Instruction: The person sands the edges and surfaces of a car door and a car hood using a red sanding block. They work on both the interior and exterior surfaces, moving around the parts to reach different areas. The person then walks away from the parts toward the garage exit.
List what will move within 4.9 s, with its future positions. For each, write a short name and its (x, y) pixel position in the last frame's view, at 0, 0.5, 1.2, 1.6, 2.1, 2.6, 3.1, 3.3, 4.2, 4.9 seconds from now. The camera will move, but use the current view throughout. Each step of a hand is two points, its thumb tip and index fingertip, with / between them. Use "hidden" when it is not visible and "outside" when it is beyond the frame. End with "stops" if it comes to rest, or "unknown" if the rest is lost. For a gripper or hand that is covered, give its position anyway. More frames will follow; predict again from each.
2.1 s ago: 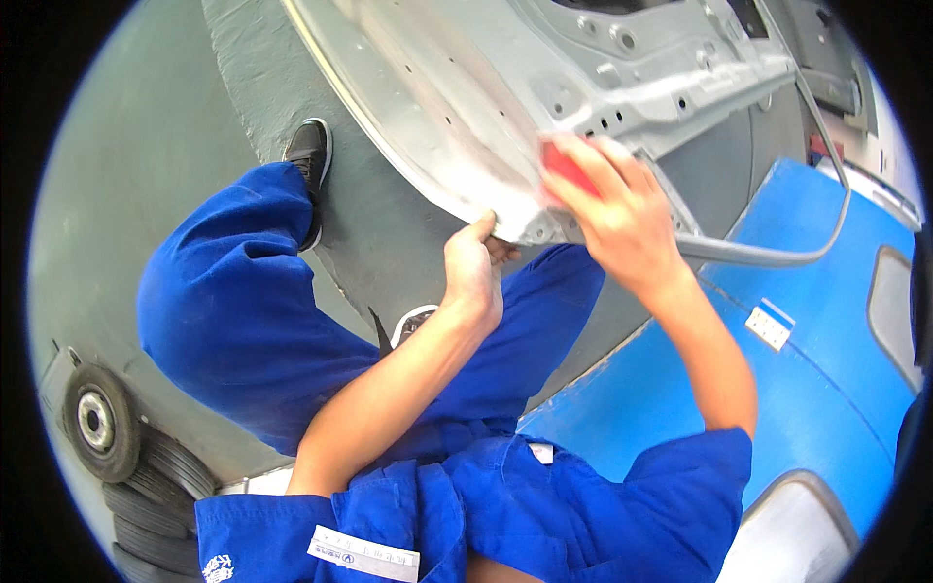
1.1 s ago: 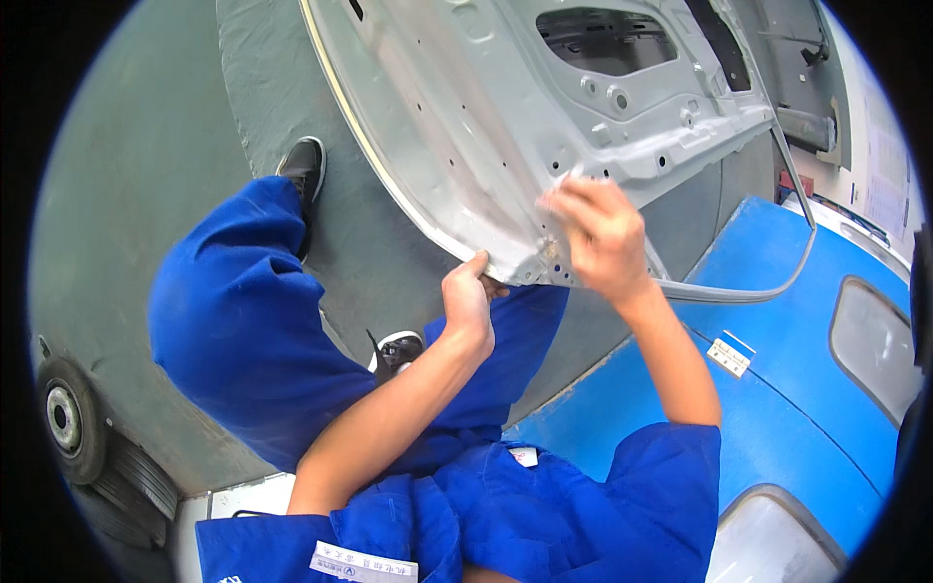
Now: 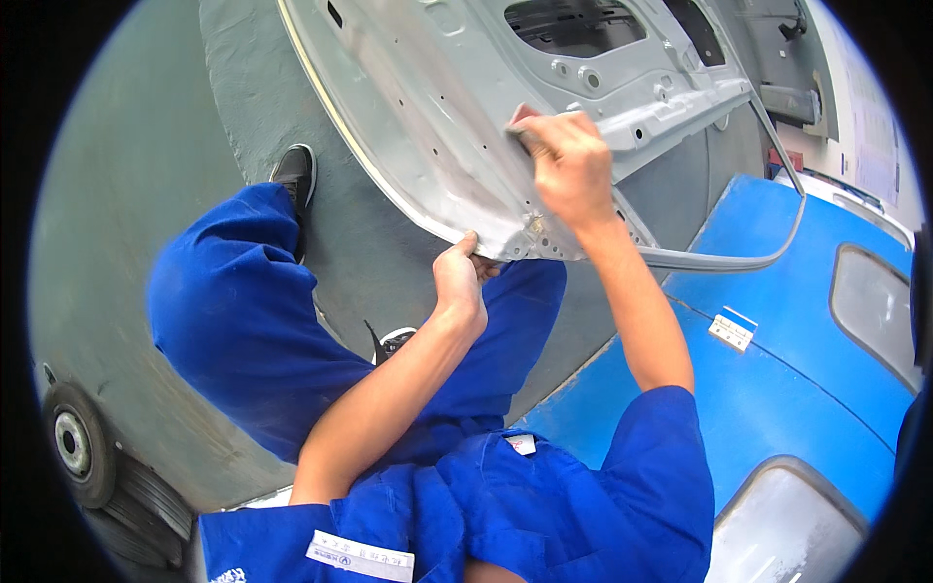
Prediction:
red sanding pad: (523, 124) (539, 142) (624, 105) (586, 120) (590, 122) (546, 113) (506, 88) (504, 98) (471, 79) (492, 63)
left hand: (470, 231)/(488, 233) (463, 233)/(480, 234) (467, 237)/(486, 239) (462, 235)/(480, 236) (468, 238)/(485, 242) (459, 244)/(475, 246) (465, 246)/(472, 278) (474, 204)/(453, 244) outside outside
right hand: (539, 136)/(531, 124) (539, 162)/(532, 149) (623, 124)/(616, 113) (592, 132)/(584, 121) (589, 144)/(588, 131) (538, 108)/(540, 104) (496, 108)/(508, 67) (496, 117)/(509, 75) (464, 97)/(466, 59) (478, 78)/(478, 47)

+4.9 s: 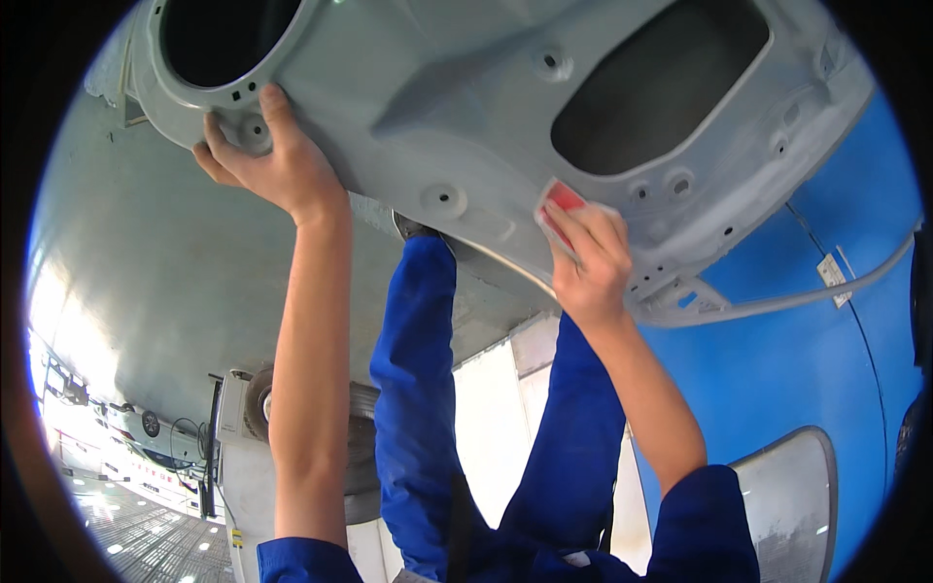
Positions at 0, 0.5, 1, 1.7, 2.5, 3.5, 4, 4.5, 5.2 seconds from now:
red sanding pad: (563, 213) (509, 163) (423, 137) (394, 146) (552, 207) (460, 195) (489, 170) (702, 322) (721, 324)
left hand: (277, 77)/(210, 113) (290, 73)/(225, 101) (291, 77)/(227, 105) (285, 80)/(221, 105) (276, 67)/(212, 97) (274, 69)/(218, 90) (256, 68)/(234, 72) (294, 114)/(258, 103) (607, 318)/(624, 299)
right hand: (553, 237)/(541, 201) (501, 192)/(493, 159) (432, 167)/(416, 122) (412, 168)/(377, 130) (545, 235)/(539, 203) (439, 239)/(440, 224) (483, 202)/(463, 188) (695, 340)/(690, 322) (718, 336)/(712, 316)

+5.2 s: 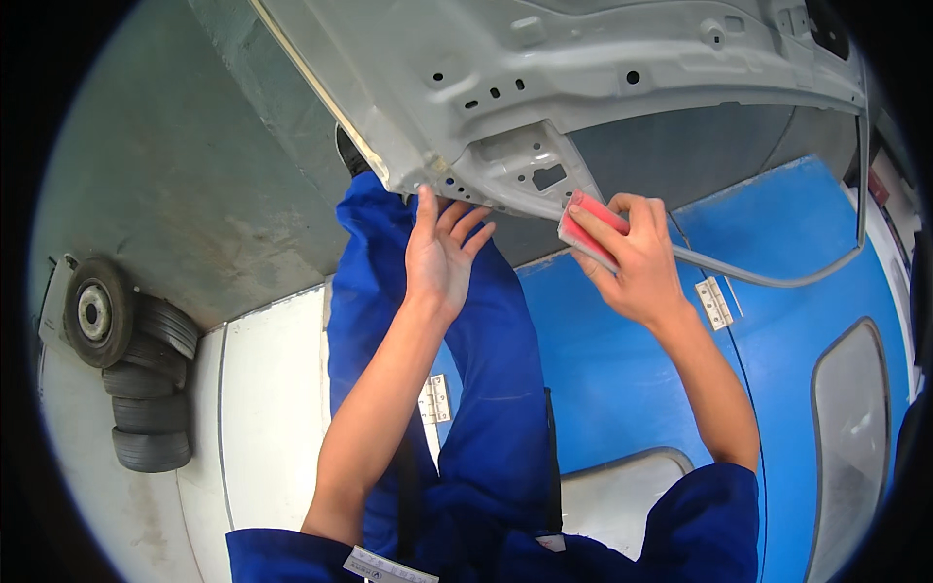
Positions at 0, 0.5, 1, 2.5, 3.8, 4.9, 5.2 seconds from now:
red sanding pad: (592, 229) (622, 217) (513, 210) (519, 191) (513, 149) (505, 140) (487, 142)
left hand: (422, 182)/(455, 185) (443, 167)/(496, 154) (416, 191)/(447, 156) (431, 179)/(473, 149) (437, 166)/(493, 146) (435, 161)/(498, 147) (431, 161)/(494, 147)
right hand: (584, 250)/(580, 212) (618, 233)/(603, 203) (549, 233)/(517, 199) (525, 217)/(506, 180) (520, 167)/(505, 149) (537, 142)/(512, 132) (518, 149)/(499, 139)

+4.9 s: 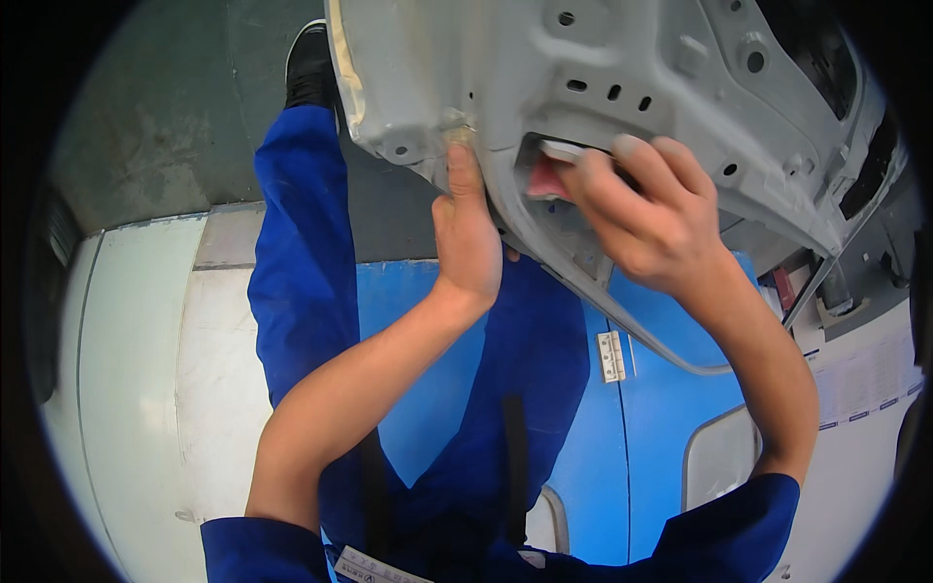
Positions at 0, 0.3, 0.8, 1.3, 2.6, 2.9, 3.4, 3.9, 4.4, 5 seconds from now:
red sanding pad: (558, 172) (535, 162) (630, 180) (594, 149) (552, 168) (625, 165) (576, 184) (563, 166) (630, 219) (675, 186)
left hand: (443, 148)/(519, 162) (439, 147)/(519, 162) (439, 153)/(498, 143) (434, 159)/(512, 166) (454, 160)/(504, 167) (455, 161)/(506, 165) (449, 169)/(504, 163) (454, 170)/(517, 172) (453, 162)/(497, 148) (461, 173)/(501, 161)
right hand: (594, 195)/(580, 171) (568, 192)/(559, 171) (624, 215)/(624, 199) (574, 188)/(574, 149) (534, 177)/(550, 151) (588, 171)/(604, 146) (558, 190)/(582, 166) (549, 172)/(563, 149) (643, 203)/(630, 167) (661, 228)/(711, 176)

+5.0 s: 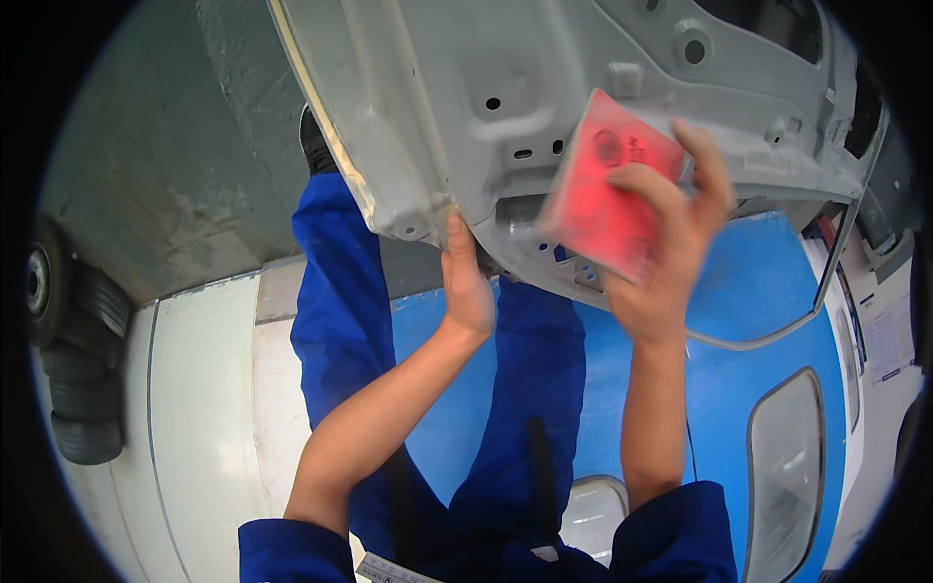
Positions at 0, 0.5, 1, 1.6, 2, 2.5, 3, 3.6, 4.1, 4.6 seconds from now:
red sanding pad: (612, 185) (594, 169) (528, 226) (518, 214) (528, 199) (538, 193) (513, 229) (511, 194) (488, 163) (495, 167)
left hand: (443, 216)/(485, 191) (441, 216)/(483, 182) (450, 216)/(510, 198) (450, 219)/(516, 211) (439, 220)/(497, 200) (428, 218)/(494, 197) (435, 227)/(494, 208) (441, 221)/(504, 189) (474, 237)/(506, 197) (454, 225)/(492, 187)
right hand: (614, 226)/(641, 166) (531, 164)/(615, 147) (486, 247)/(526, 189) (504, 232)/(506, 196) (508, 227)/(506, 191) (515, 230)/(507, 191) (512, 252)/(504, 216) (498, 203)/(496, 172) (486, 192)/(483, 159) (488, 203)/(487, 170)

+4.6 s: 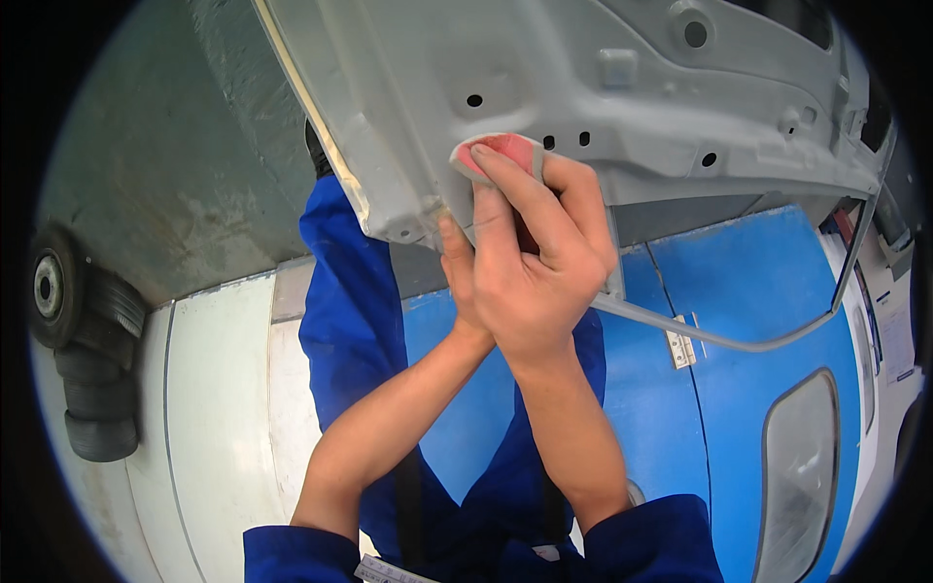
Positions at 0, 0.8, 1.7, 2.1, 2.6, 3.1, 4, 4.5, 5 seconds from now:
red sanding pad: (497, 159) (499, 165) (690, 192) (653, 214) (629, 194) (691, 185) (840, 132) (795, 64) (756, 34)
left hand: (460, 222)/(500, 181) (455, 214)/(490, 176) (426, 223)/(457, 180) (418, 226)/(442, 181) (419, 221)/(431, 179) (409, 213)/(435, 174) (399, 227)/(427, 186) (410, 224)/(428, 180) (424, 224)/(448, 182)
right hand: (492, 197)/(488, 162) (484, 194)/(477, 155) (663, 199)/(677, 176) (646, 221)/(657, 201) (650, 205)/(657, 185) (695, 204)/(694, 186) (824, 124)/(819, 111) (783, 63)/(783, 46) (752, 41)/(753, 30)

